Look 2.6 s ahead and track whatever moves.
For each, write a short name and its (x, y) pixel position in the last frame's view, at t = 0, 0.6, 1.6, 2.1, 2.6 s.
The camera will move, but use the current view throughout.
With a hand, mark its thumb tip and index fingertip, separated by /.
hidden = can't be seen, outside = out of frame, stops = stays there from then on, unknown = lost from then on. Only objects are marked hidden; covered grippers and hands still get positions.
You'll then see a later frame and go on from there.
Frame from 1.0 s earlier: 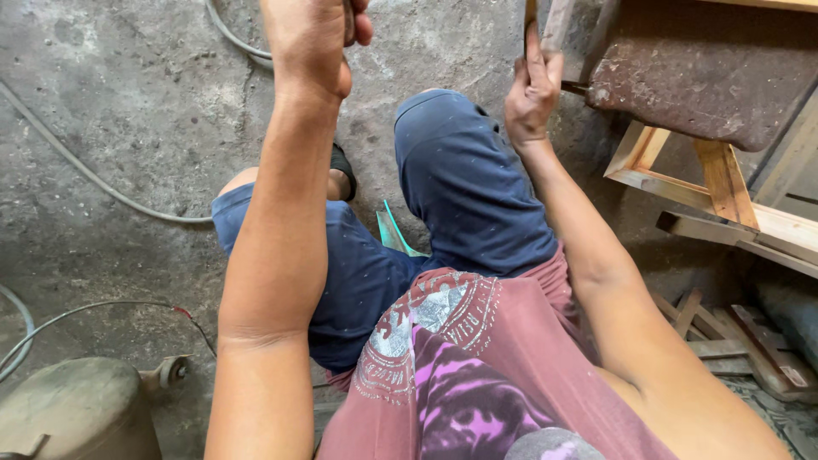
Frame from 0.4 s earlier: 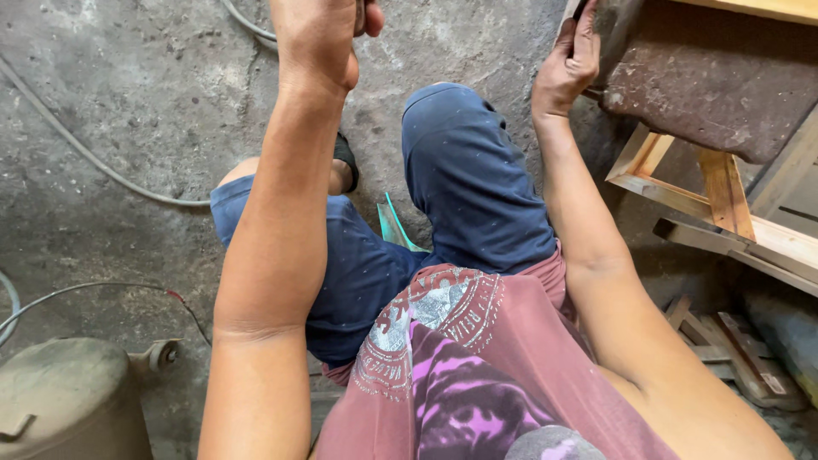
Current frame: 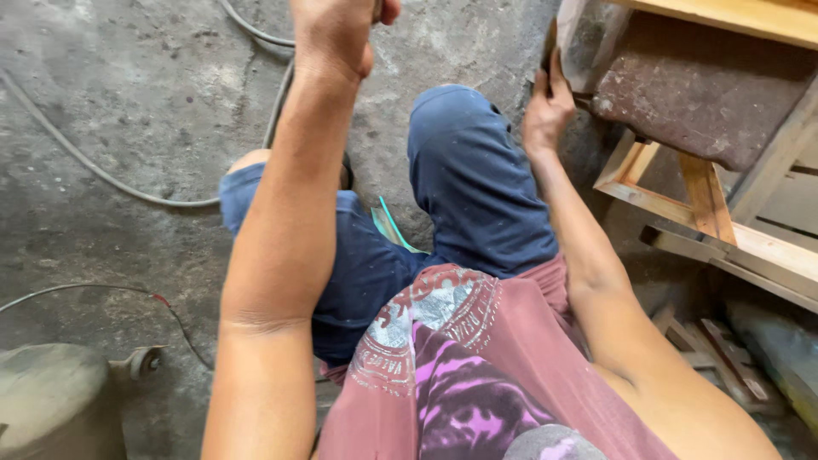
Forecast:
thin flat metal hand tool: (550, 46) (593, 41) (623, 39) (601, 45) (653, 45)
right hand: (554, 69)/(574, 45) (580, 79)/(605, 48) (614, 47)/(656, 19) (587, 94)/(615, 55) (655, 74)/(669, 38)

